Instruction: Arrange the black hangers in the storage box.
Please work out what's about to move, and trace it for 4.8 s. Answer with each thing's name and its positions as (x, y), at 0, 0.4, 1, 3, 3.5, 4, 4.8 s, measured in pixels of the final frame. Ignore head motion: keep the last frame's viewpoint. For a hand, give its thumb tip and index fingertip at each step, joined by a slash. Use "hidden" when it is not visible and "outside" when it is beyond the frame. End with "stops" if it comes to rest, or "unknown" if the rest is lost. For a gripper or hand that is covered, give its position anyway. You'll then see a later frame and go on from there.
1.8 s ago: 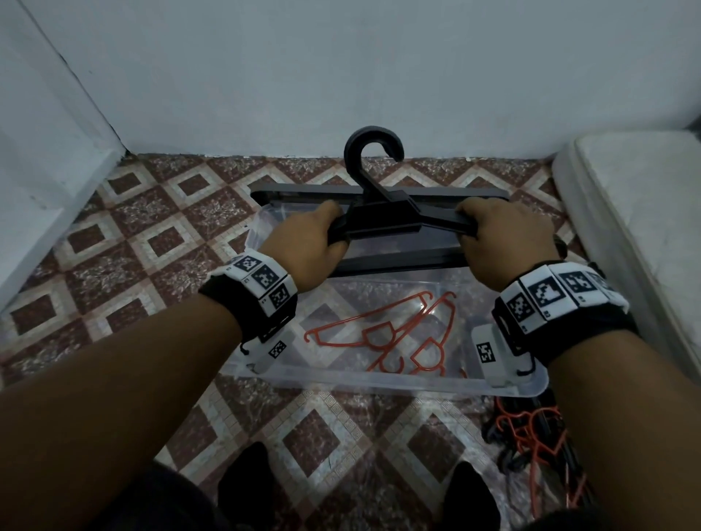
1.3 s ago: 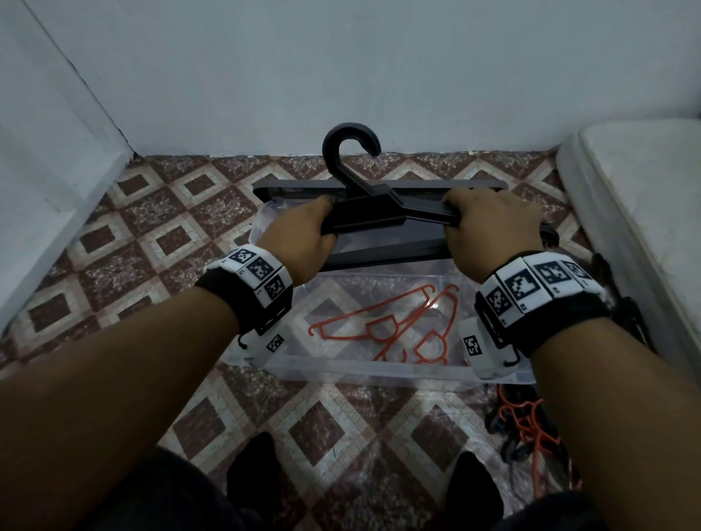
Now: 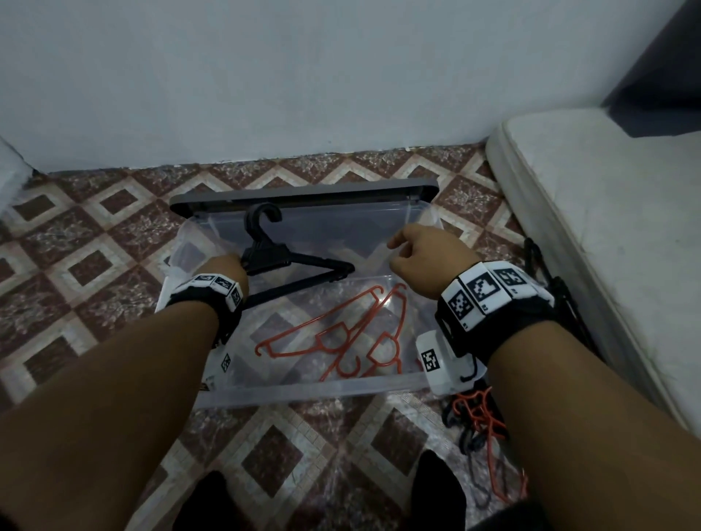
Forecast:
stack of black hangers: (274, 268) (276, 267) (289, 276) hidden (283, 313) (274, 322) (274, 322)
red plastic hanger: (323, 328) (323, 328) (323, 328) hidden (332, 331) (298, 285) (347, 283)
left hand: (232, 276)/(235, 272) (238, 280)/(242, 276) (256, 304)/(256, 283) unknown
right hand: (393, 257)/(388, 244) (384, 265)/(382, 250) (375, 263)/(370, 250) unknown

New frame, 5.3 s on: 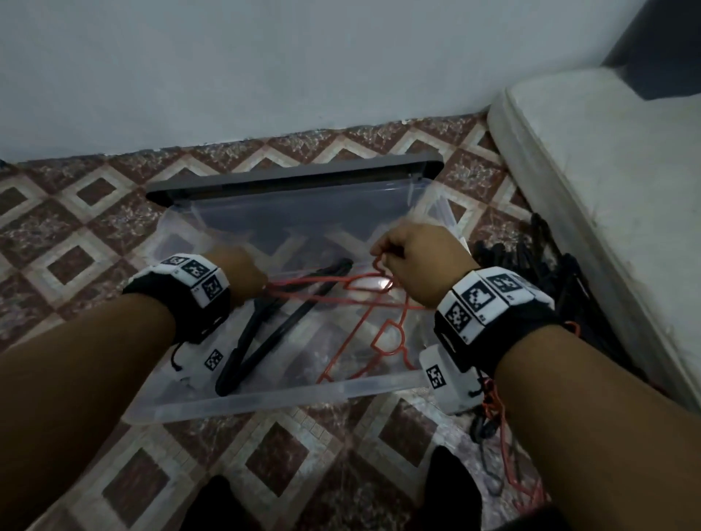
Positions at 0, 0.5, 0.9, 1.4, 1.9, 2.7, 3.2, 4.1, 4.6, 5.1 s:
red plastic hanger: (350, 289) (333, 357) (334, 367) (318, 310) (339, 308) (327, 252) (325, 257) (294, 292) (327, 310) (359, 277)
red plastic hanger: (380, 332) (380, 332) (380, 332) (380, 332) (380, 332) (372, 323) (369, 320) (306, 306) (331, 322) (359, 279)
left hand: (258, 279)/(245, 290) (320, 322)/(312, 319) (326, 371)/(308, 370) (343, 300)/(346, 309) (339, 251)/(334, 257) unknown
right hand: (387, 254)/(371, 254) (406, 246)/(389, 246) (394, 259)/(383, 257) (333, 299)/(337, 292) (346, 275)/(348, 281) (346, 248)/(353, 263) (345, 248)/(350, 262) (323, 273)/(348, 284) (352, 278)/(360, 280) (424, 249)/(414, 235)

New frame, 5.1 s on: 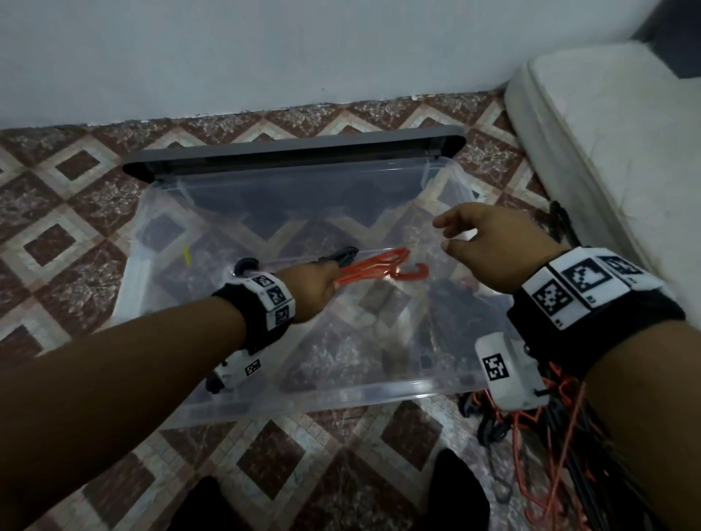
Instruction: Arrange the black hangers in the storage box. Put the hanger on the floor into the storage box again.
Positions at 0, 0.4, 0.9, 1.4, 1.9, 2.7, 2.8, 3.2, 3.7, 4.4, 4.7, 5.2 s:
red plastic hanger: (367, 268) (389, 322) (385, 323) (384, 323) (383, 328) (392, 319) stops
red plastic hanger: (367, 270) (388, 325) (386, 326) (386, 325) (384, 330) (393, 320) stops
left hand: (339, 280)/(336, 277) (358, 366)/(366, 356) (353, 339)/(345, 324) (336, 343)/(340, 333) (338, 344)/(336, 336) (344, 330)/(339, 316) (346, 321)/(338, 306) (446, 339)/(435, 322) (649, 422)/(639, 411) (571, 435)/(562, 422) (557, 432)/(549, 421) (612, 443)/(608, 412)
right hand: (446, 239)/(433, 221) (440, 229)/(429, 210) (431, 223)/(420, 206) (428, 228)/(418, 211) (423, 232)/(415, 216) (423, 231)/(412, 214) (435, 214)/(422, 196) outside outside (695, 495)/outside outside outside/(684, 526)

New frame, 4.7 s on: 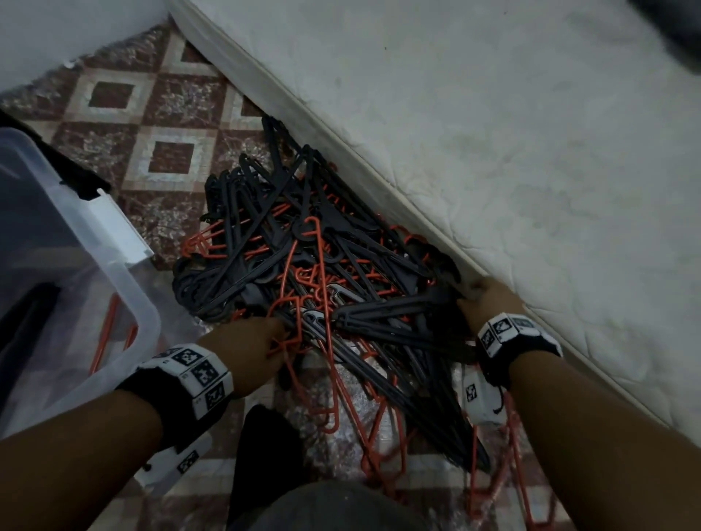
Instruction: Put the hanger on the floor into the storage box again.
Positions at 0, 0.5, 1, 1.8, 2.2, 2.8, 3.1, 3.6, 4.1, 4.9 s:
tangled bunch of black and red hangers: (345, 287) (345, 287) (345, 287) (343, 301) (345, 296) (348, 282) (347, 287) (349, 287) (338, 272) (371, 157)
left hand: (290, 351)/(288, 342) (333, 328)/(329, 300) (347, 326)/(349, 304) (300, 328)/(282, 311) (329, 340)/(333, 307) (297, 264)/(292, 245) (269, 272)/(222, 253) (303, 299)/(290, 309) (318, 297)/(310, 287) (334, 189)/(332, 177)
right hand: (459, 301)/(469, 291) (452, 344)/(449, 340) (349, 305)/(345, 292) (427, 336)/(413, 301) (389, 329)/(391, 291) (400, 302)/(406, 279) (397, 314)/(437, 279) (397, 303)/(442, 272) (359, 291)/(397, 268) (382, 213)/(451, 145)

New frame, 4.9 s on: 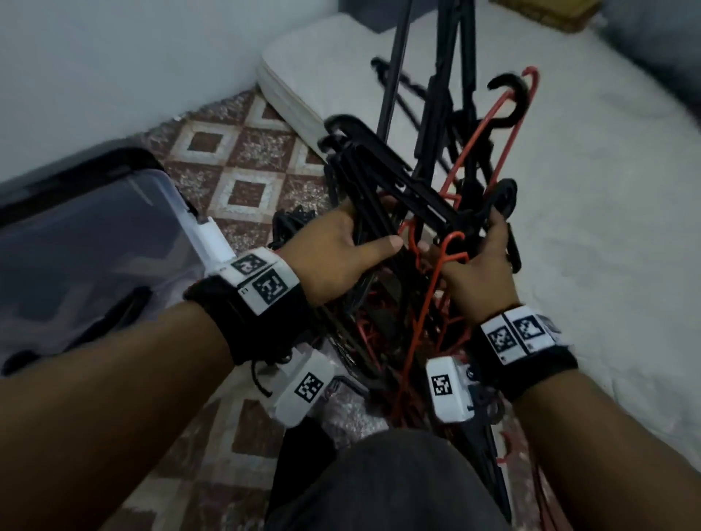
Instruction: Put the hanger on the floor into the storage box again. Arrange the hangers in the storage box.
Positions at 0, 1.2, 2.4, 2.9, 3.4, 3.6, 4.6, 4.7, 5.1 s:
tangled bunch of black and red hangers: (422, 208) (447, 9) (445, 173) outside hidden hidden outside outside hidden
left hand: (405, 233)/(400, 223) (421, 56)/(401, 62) (414, 223)/(405, 241) unknown
right hand: (430, 252)/(487, 204) outside (466, 192)/(507, 132) unknown

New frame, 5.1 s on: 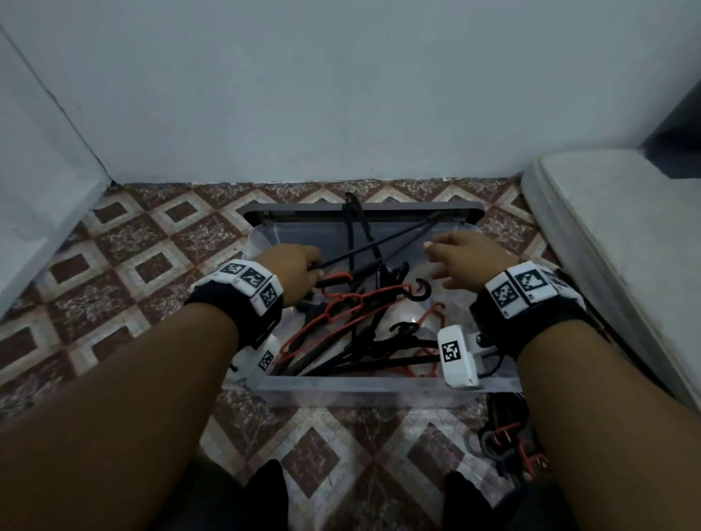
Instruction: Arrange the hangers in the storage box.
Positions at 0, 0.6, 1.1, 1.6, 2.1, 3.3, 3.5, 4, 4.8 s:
black plastic hanger: (372, 246) (378, 240) (394, 248) (414, 257) (466, 196) (411, 281) (427, 275) (438, 265) (466, 231)
red plastic hanger: (342, 312) (342, 312) (357, 292) (349, 280) (348, 328) (401, 336) stops
black plastic hanger: (361, 243) (361, 243) (361, 243) (361, 243) (361, 243) (361, 243) (361, 243) (382, 267) (470, 173)
left hand: (321, 267)/(317, 267) (382, 222)/(389, 214) (333, 294)/(321, 304) (327, 270)/(315, 282) (315, 321)/(312, 318) (340, 241)/(333, 247) (314, 276)/(300, 277) (354, 302)/(340, 306) (343, 212)/(352, 224)
right hand: (424, 241)/(422, 246) (380, 241)/(376, 228) (410, 219)/(401, 219) (439, 230)/(432, 239) (520, 161)/(515, 169) (414, 233)/(411, 237) (430, 227)/(423, 227) (457, 214)/(448, 213) (513, 195)/(497, 183)

